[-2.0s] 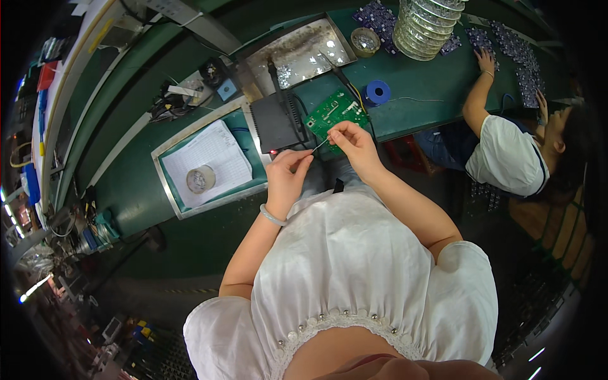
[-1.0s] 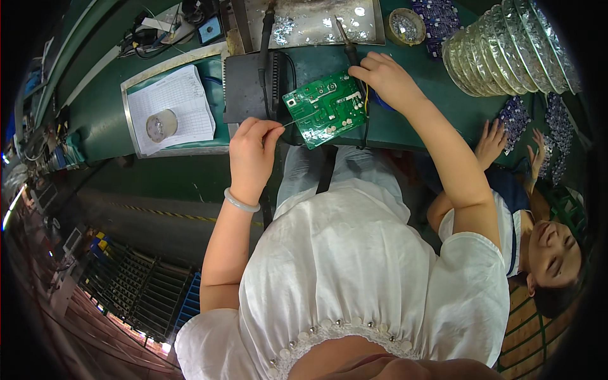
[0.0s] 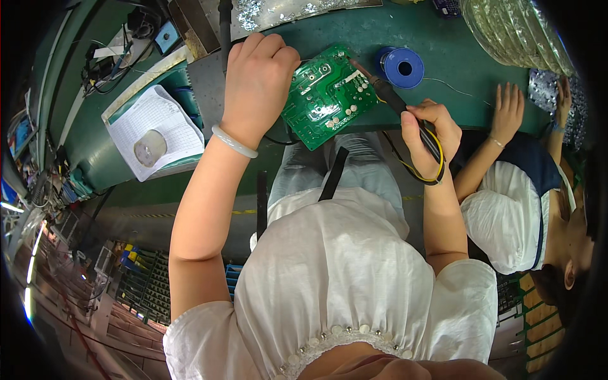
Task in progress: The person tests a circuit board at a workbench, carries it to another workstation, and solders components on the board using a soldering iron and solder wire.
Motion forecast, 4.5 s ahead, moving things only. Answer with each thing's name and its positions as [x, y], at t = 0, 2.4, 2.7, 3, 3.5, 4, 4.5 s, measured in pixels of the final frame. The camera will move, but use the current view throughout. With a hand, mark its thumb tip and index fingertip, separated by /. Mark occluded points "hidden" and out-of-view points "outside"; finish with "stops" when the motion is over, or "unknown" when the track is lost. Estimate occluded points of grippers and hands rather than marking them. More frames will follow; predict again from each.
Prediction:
black soldering iron with yellow wire: [399, 104] [382, 97] stops
short piece of silver wire: [310, 60] [314, 62] [315, 61] [315, 57] [317, 53] [319, 48] [322, 45]
right hand: [402, 115]/[413, 115] [387, 107]/[398, 106] unknown

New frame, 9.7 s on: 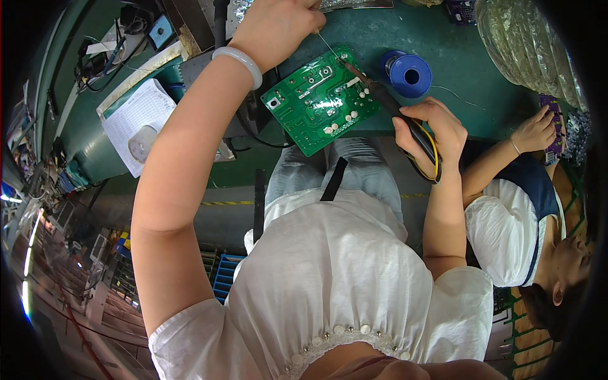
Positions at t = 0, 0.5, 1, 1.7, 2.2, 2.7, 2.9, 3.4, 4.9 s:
black soldering iron with yellow wire: [392, 105] [390, 106] [391, 105] [392, 105] [405, 105] [404, 104] [403, 106] hidden [407, 107]
right hand: [398, 120]/[407, 110] [396, 121]/[406, 112] [398, 121]/[407, 111] [398, 120]/[407, 111] [413, 119]/[422, 114] stops

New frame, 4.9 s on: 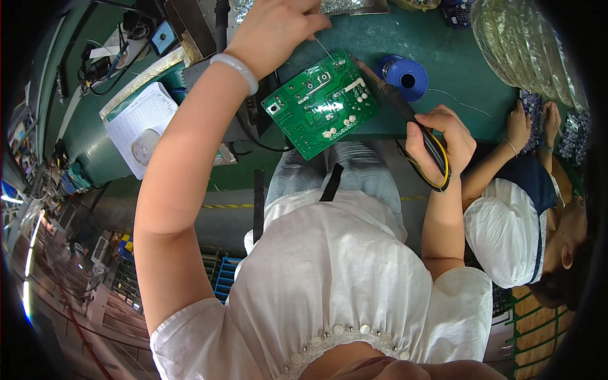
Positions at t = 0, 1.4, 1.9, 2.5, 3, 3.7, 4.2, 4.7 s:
green circuit board: [321, 105] [335, 100] [252, 164] [208, 198] [208, 198] [200, 201] [202, 202] [208, 202]
black soldering iron with yellow wire: [404, 108] [453, 104] [351, 55] [346, 23] [348, 28] [351, 29] [354, 18] [354, 20]
short piece of silver wire: [325, 50] [326, 47] [190, 107] [176, 153] [169, 167] [159, 170] [162, 171] [166, 170]
left hand: [314, 37]/[320, 30] [337, 133]/[326, 79] [279, 190]/[221, 187] [242, 211]/[191, 217] [239, 214]/[189, 217] [232, 216]/[182, 223] [234, 217]/[185, 221] [239, 218]/[190, 220]
right hand: [411, 124]/[423, 120] [439, 129]/[462, 122] [356, 92]/[360, 77] [351, 63]/[340, 41] [369, 76]/[342, 45] [344, 66]/[349, 67] [345, 60]/[354, 56] [348, 62]/[352, 59]

